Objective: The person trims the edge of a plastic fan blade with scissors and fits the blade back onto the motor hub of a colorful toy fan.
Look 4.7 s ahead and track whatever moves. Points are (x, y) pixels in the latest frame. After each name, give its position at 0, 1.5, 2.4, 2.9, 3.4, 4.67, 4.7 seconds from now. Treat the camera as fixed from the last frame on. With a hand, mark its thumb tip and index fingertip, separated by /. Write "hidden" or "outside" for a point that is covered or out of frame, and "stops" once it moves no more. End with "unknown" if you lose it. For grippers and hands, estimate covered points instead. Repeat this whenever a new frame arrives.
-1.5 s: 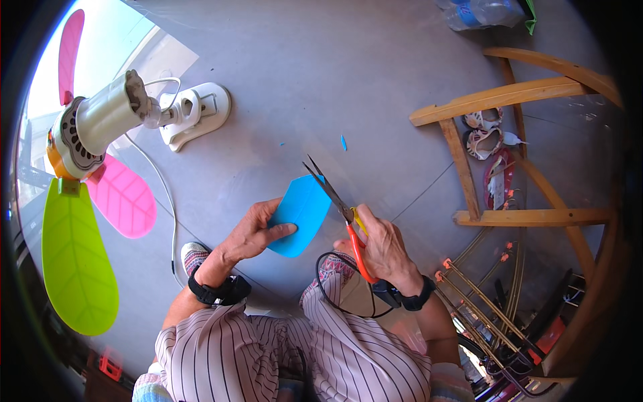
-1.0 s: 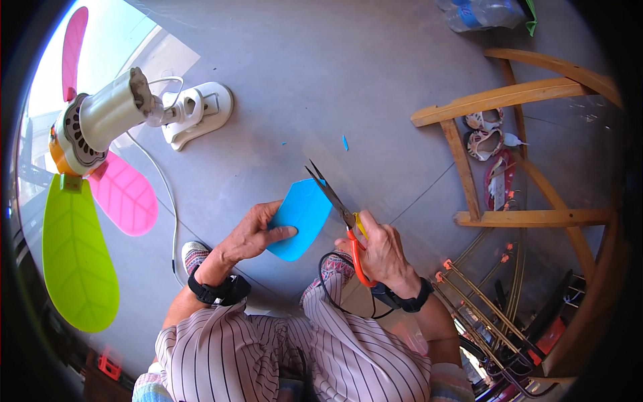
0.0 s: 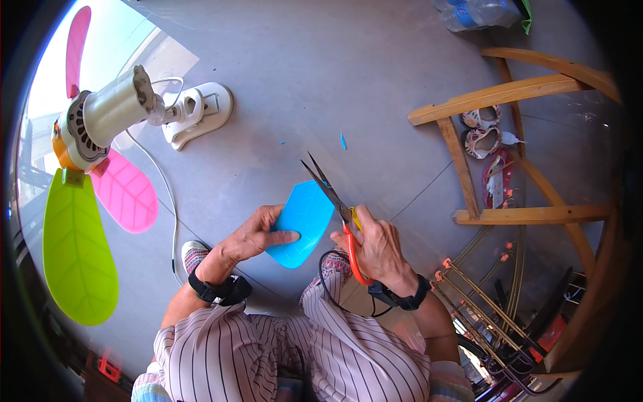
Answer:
blue plastic fan blade: (300, 224) (288, 196) (295, 207) (294, 211) (295, 217) stops
left hand: (302, 240)/(309, 223) (284, 193)/(281, 194) (293, 207)/(292, 200) (291, 208)/(294, 197) (293, 216)/(298, 202) stops
right hand: (329, 238)/(355, 224) (335, 230)/(349, 211) (323, 236)/(339, 217) (320, 237)/(344, 230) (321, 237)/(348, 216) stops

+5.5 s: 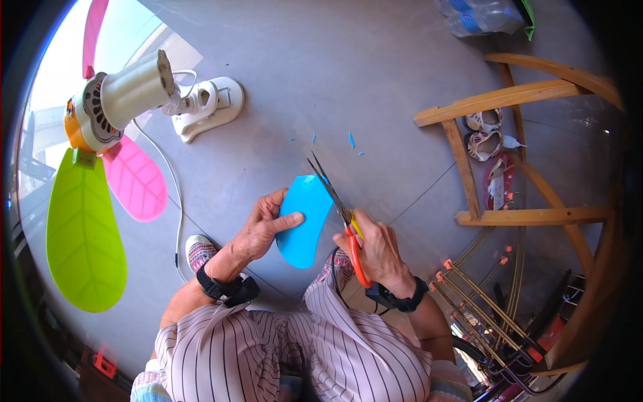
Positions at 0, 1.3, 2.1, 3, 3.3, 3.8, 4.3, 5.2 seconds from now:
blue plastic fan blade: (303, 220) (305, 224) (303, 217) (353, 135) hidden hidden hidden (87, 96)
scissors with orange and yellow handles: (346, 218) (347, 211) (359, 187) (359, 177) stops
left hand: (303, 215)/(309, 200) (306, 218)/(311, 209) (303, 213)/(309, 202) (226, 257)/(245, 253) (102, 182)/(118, 162) (121, 174)/(106, 72) (114, 161)/(101, 76) (128, 149)/(101, 74)
right hand: (329, 239)/(355, 230) (334, 232)/(354, 215) (348, 200)/(366, 199) (341, 166)/(345, 143) unknown

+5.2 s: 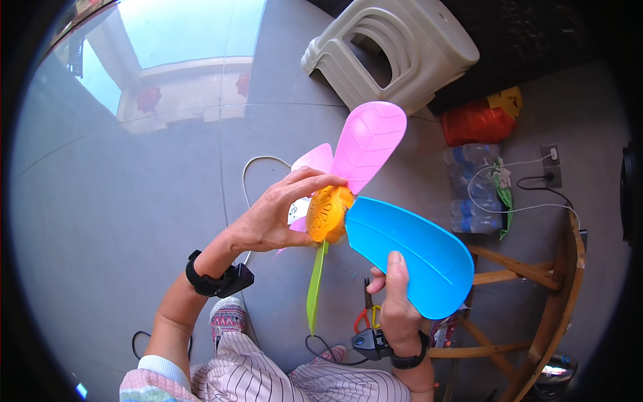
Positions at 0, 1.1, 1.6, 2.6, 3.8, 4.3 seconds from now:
blue plastic fan blade: (414, 251) (415, 249) (418, 244) (412, 234) (412, 228) (423, 222)
left hand: (328, 245)/(345, 185) (329, 247)/(347, 187) (331, 251)/(350, 186) (310, 234)/(338, 169) (319, 227)/(332, 174) (334, 239)/(342, 186)
right hand: (392, 257)/(382, 251) (401, 260)/(393, 252) (395, 247)/(384, 248) (376, 240)/(382, 217) (397, 231)/(381, 235) (404, 226)/(398, 227)

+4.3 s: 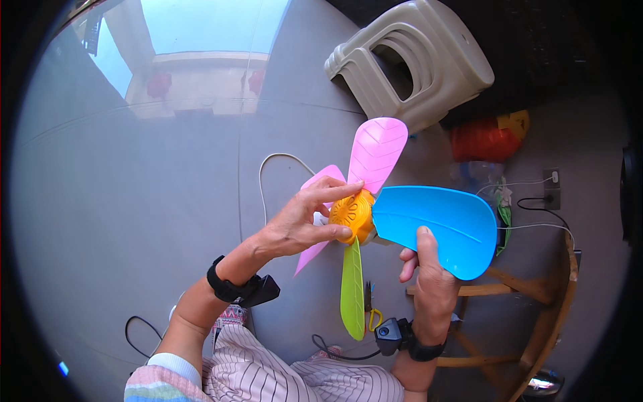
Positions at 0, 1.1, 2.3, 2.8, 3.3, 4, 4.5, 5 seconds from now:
blue plastic fan blade: (437, 227) (437, 233) (439, 233) (438, 230) (430, 248) (428, 263) (417, 275) (424, 264)
left hand: (353, 237)/(363, 188) (346, 225)/(357, 181) (341, 246)/(349, 181) (352, 253)/(369, 189) (344, 251)/(366, 191) (344, 249)/(366, 196) (343, 246)/(368, 195) (350, 246)/(370, 196)
right hand: (420, 229)/(413, 230) (410, 232)/(409, 235) (441, 236)/(458, 229) (435, 228)/(440, 229) (433, 252)/(425, 249) (426, 271)/(422, 260) (400, 277)/(409, 259) (420, 267)/(407, 264)

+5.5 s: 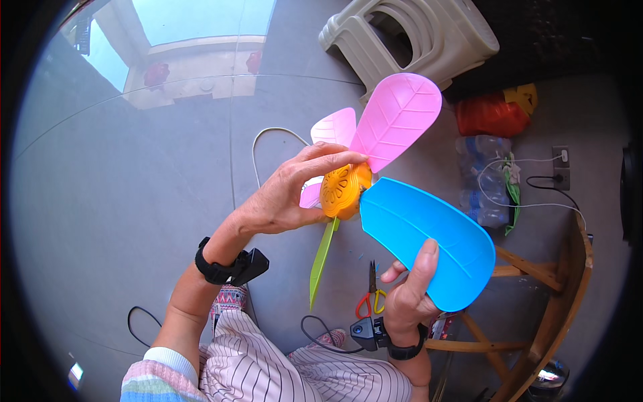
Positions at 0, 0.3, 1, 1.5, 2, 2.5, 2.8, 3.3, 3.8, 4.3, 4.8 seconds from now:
blue plastic fan blade: (430, 239) (429, 240) (456, 252) (400, 281) (350, 283) (354, 287) (353, 292) (350, 297) (346, 300) (346, 298) (344, 306)
scissors with orange and yellow handles: (373, 289) (373, 289) (373, 289) (368, 289) (365, 289) (378, 302) (376, 310) (374, 313) (372, 314) (372, 316) (364, 316)
left hand: (346, 221)/(367, 165) (345, 221)/(366, 164) (239, 256)/(235, 264) (371, 315)/(372, 297) (348, 290)/(349, 285) (350, 294)/(348, 295) (348, 298)/(345, 299) (345, 301)/(344, 302) (343, 305)/(344, 306) (353, 299)/(344, 303) (361, 302)/(349, 304)
right hand: (427, 246)/(423, 235) (428, 243)/(425, 234) (469, 266)/(452, 257) (399, 294)/(394, 284) (358, 308)/(374, 298) (365, 316)/(371, 309) (364, 329)/(374, 313) (362, 332)/(373, 313) (360, 328)/(370, 324) (360, 328)/(371, 328) (349, 333)/(367, 319)

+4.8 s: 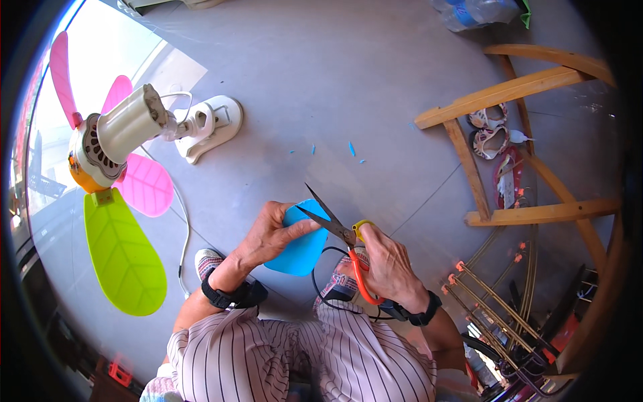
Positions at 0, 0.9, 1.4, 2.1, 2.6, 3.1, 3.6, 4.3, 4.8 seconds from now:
blue plastic fan blade: (300, 239) (300, 249) (302, 250) (311, 254) (298, 253) (297, 260) (294, 265) (292, 268) (293, 253)
scissors with orange and yellow handles: (348, 237) (349, 246) (345, 243) (342, 240) (356, 241) (352, 250) (353, 257) (346, 254) (381, 212)
left hand: (319, 223)/(315, 230) (318, 231)/(314, 239) (319, 234)/(317, 242) (326, 238)/(327, 243) (322, 243)/(319, 242) (320, 254)/(316, 250) (320, 259)/(313, 257) (321, 261)/(312, 264) (315, 241)/(312, 247)
right hand: (335, 268)/(361, 235) (340, 271)/(368, 252) (331, 271)/(361, 252) (328, 262)/(351, 249) (348, 271)/(368, 238) (342, 279)/(368, 257) (342, 283)/(371, 265) (335, 280)/(362, 262) (366, 230)/(388, 224)

